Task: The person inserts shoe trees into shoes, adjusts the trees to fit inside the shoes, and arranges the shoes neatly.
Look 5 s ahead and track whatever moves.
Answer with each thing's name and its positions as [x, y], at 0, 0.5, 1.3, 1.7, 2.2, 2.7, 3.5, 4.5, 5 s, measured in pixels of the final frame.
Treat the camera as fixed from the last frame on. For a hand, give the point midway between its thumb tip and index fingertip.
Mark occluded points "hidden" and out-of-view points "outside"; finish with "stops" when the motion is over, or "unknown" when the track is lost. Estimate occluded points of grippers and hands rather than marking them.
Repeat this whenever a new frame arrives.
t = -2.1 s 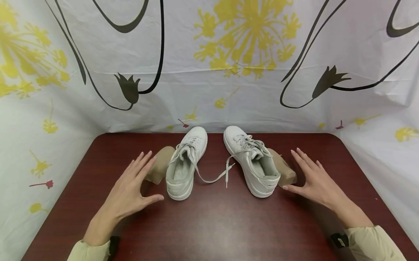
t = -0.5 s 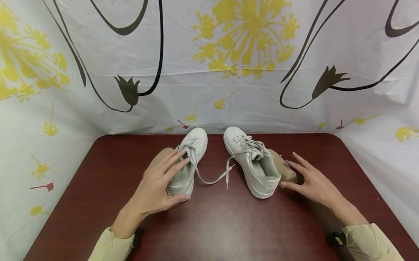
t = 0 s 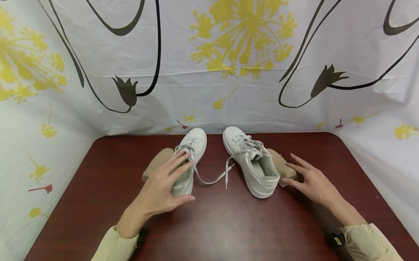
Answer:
tan cardboard shoe tree: [283, 167] [283, 165] [286, 167] [287, 167] [288, 165] [289, 164] [296, 166] [296, 171] [296, 171]
left hand: [200, 180] [208, 180] [221, 179] [231, 183] [241, 182] [247, 175] [250, 170] [254, 165] [255, 163]
right hand: [289, 173] [290, 171] [292, 169] [293, 170] [298, 168] [302, 168] [311, 169] stops

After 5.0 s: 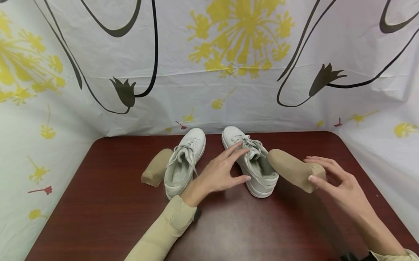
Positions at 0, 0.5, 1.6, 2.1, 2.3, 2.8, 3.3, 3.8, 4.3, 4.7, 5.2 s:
tan cardboard shoe tree: [295, 170] [292, 174] [284, 178] [280, 175] [279, 175] [278, 171] [276, 169] [272, 168] [273, 168] [271, 167] [268, 166]
left hand: [254, 162] [255, 158] [257, 154] stops
right hand: [312, 169] [309, 173] [298, 172] [293, 168] [292, 168] [293, 163] [291, 163] [285, 164] [283, 166] [279, 164] [276, 163]

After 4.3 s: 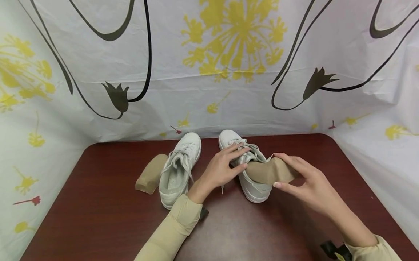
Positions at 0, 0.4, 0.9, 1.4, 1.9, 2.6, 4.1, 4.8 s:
tan cardboard shoe tree: [270, 172] [267, 170] [265, 170] [262, 170] [261, 171] [260, 171] [258, 167] [257, 166]
right hand: [279, 170] [276, 167] [272, 166] [270, 167] [269, 168] [268, 169] [264, 164] [262, 164]

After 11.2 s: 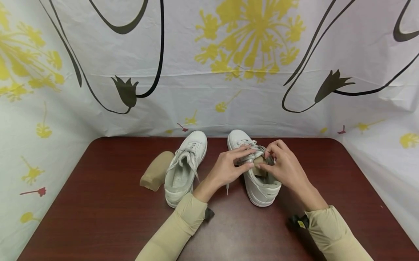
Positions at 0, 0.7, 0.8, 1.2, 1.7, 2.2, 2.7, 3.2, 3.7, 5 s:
tan cardboard shoe tree: [260, 166] [260, 165] [260, 165] [260, 165] [259, 166] [260, 166] [260, 166] [260, 166] [260, 165] [277, 166]
white sneaker: [255, 167] [254, 167] [254, 167] [255, 167] [255, 167] [255, 167] [255, 168] [255, 167] [256, 167] [272, 168]
right hand: [267, 163] [265, 157] [265, 157] [266, 157] [267, 157] [270, 157] [271, 160] [274, 164] [275, 165] [294, 166]

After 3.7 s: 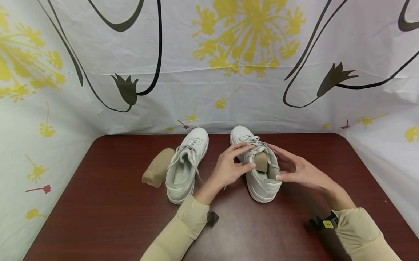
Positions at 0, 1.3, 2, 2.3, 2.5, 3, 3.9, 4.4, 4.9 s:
tan cardboard shoe tree: [261, 162] [278, 162] [288, 163] [290, 163] [292, 164] [296, 163] [308, 164] [311, 164] [316, 164]
white sneaker: [257, 164] [273, 164] [282, 164] [284, 164] [287, 164] [290, 163] [302, 163] [303, 164] [309, 163]
left hand: [258, 156] [277, 159] [288, 164] [289, 164] [293, 164] [296, 164] [308, 166] [311, 166] [317, 165]
right hand: [276, 161] [295, 162] [305, 163] [307, 163] [310, 164] [315, 164] [327, 166] [330, 166] [335, 165]

